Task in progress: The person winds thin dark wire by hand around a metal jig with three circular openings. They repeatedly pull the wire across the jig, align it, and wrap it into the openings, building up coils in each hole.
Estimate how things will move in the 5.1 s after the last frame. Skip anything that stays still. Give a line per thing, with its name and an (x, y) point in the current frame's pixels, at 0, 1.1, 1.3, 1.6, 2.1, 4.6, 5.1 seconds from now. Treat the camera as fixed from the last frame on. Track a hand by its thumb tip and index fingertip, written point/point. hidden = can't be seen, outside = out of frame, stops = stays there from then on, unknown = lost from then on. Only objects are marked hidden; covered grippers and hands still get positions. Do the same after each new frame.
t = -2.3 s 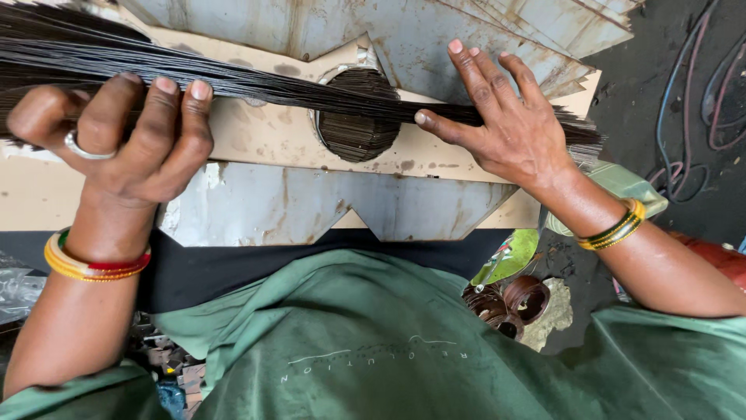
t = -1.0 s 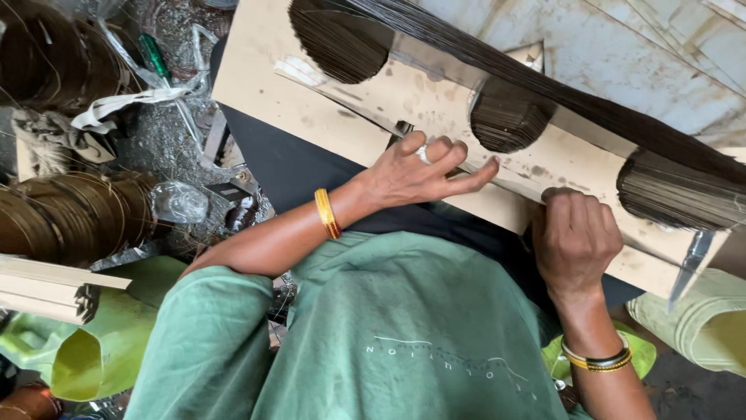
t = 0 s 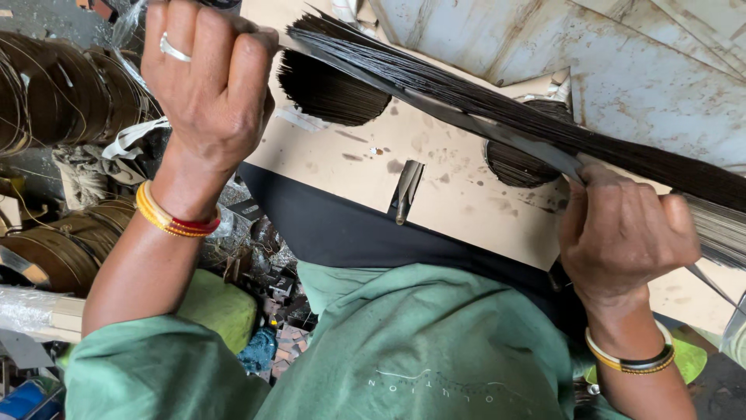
notched steel lamination sheet: (501, 134) (512, 133) (522, 130) (526, 135) (534, 140) hidden hidden
stack of notched steel lamination sheets: hidden hidden hidden hidden hidden (620, 60) (602, 77)
left hand: (263, 45)/(253, 38) (260, 76)/(274, 58) (250, 45)/(271, 35) (275, 69)/(286, 59) unknown
right hand: (581, 179)/(593, 183) (614, 171)/(641, 174) (620, 161)/(653, 159) (616, 161)/(646, 162) (624, 176)/(668, 124) (655, 130)/outside (658, 112)/(739, 63)

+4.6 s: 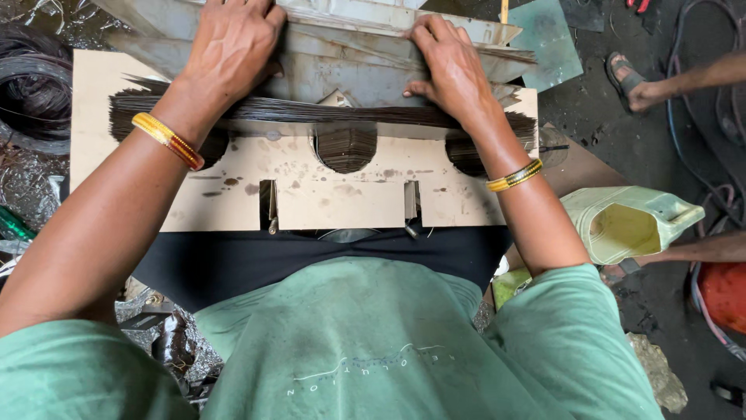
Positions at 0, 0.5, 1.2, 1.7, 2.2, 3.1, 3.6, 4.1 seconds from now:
stack of notched steel lamination sheets: (342, 61) (340, 72) (349, 189) (342, 191) (335, 189) (347, 204) (349, 200) (351, 208)
right hand: (386, 95)/(387, 12) (378, 82)/(392, 45) (448, 188)/(461, 192) (429, 204)/(434, 188) (417, 199)/(435, 186) (386, 233)/(392, 186) (370, 231)/(374, 182) (372, 221)/(384, 193)

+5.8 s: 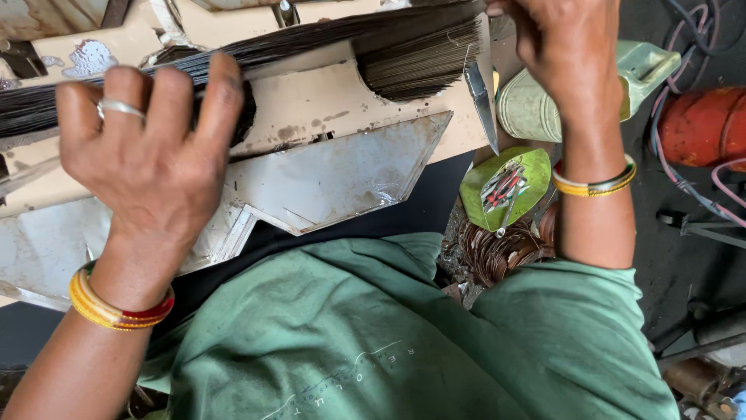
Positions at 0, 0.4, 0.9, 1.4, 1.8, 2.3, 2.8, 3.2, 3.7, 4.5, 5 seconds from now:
notched steel lamination sheet: (262, 70) (261, 67) (186, 74) (180, 73) (181, 71) (180, 69) (181, 68) (187, 68) (188, 69) (189, 72) (156, 74)
left hand: (199, 105)/(210, 75) (184, 100)/(185, 86) (106, 98)/(95, 88) (102, 90)/(91, 80) (89, 70)/(90, 72) (104, 84)/(102, 70) (100, 85)/(99, 69) (111, 83)/(109, 55) (97, 76)/(103, 55) (117, 88)/(119, 64) (31, 120)/outside

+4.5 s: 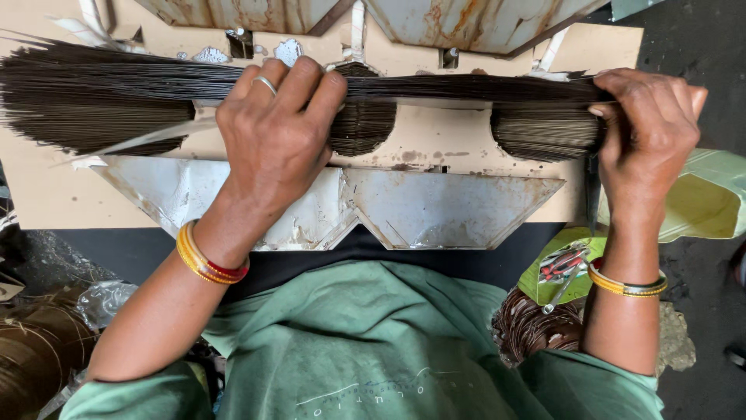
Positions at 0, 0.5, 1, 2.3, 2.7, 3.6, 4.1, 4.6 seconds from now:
notched steel lamination sheet: hidden hidden hidden hidden hidden (363, 228) (271, 191) (224, 104)
left hand: (312, 100)/(328, 85) (254, 111)/(238, 63) (208, 106)/(187, 98) (196, 128)/(182, 115) (343, 238)/(323, 164) (307, 232)/(327, 215) outside outside
right hand: (608, 116)/(607, 104) (524, 136)/(555, 53) (506, 104)/(453, 80) (456, 113)/(411, 94) (380, 230)/(393, 164) (395, 232)/(421, 221) (395, 187)/(398, 190) (353, 126)/(378, 126)

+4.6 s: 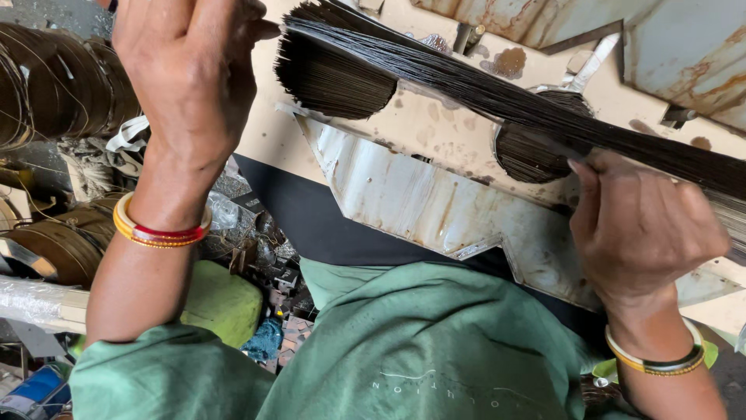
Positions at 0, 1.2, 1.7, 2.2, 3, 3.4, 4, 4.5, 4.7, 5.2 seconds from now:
notched steel lamination sheet: (513, 128) (515, 120) (511, 125) (512, 117) (512, 122) (512, 117) (513, 116) (510, 114) (508, 113) (496, 111)
left hand: (232, 39)/(240, 16) (232, 24)/(226, 10) (235, 20)/(225, 23) (230, 42)/(222, 32) (231, 6)/outside (291, 47)/(264, 31) (292, 56)/(281, 55) stops
right hand: (593, 173)/(611, 178) (623, 184)/(631, 178) (604, 180)/(611, 164) (579, 147)/(603, 141) (568, 156)/(598, 138) (550, 171)/(588, 142) (550, 165)/(584, 145) (561, 170)/(592, 161) (546, 172)/(576, 168) (534, 176)/(564, 167)

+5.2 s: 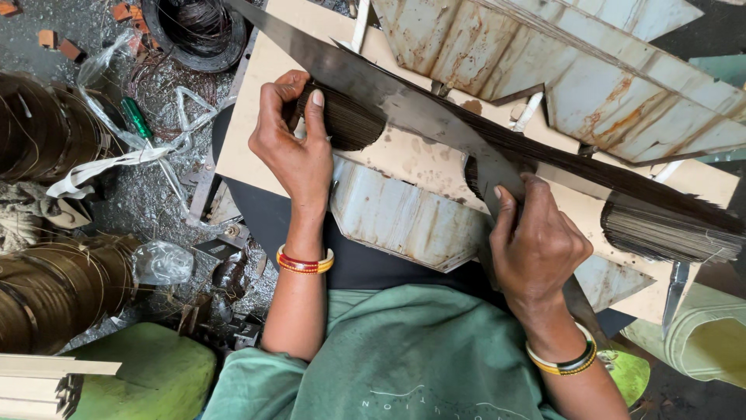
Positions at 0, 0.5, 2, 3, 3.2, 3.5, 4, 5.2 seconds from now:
notched steel lamination sheet: (472, 140) (481, 146) (548, 161) (541, 157) (541, 159) (548, 161) (535, 161) hidden
left hand: (314, 91)/(301, 93) (316, 88)/(300, 83) (511, 150)/(513, 147) (516, 143)/(521, 141) (510, 147)/(517, 144) (516, 140)/(527, 133) (454, 136)/(501, 68) (469, 204)/(493, 158)
right hand: (505, 188)/(526, 179) (519, 177)/(532, 162) (604, 191)/(605, 179) (607, 188)/(609, 173) (603, 184)/(607, 173) (589, 180)/(611, 167) (592, 185)/(601, 145) (589, 217)/(628, 177)

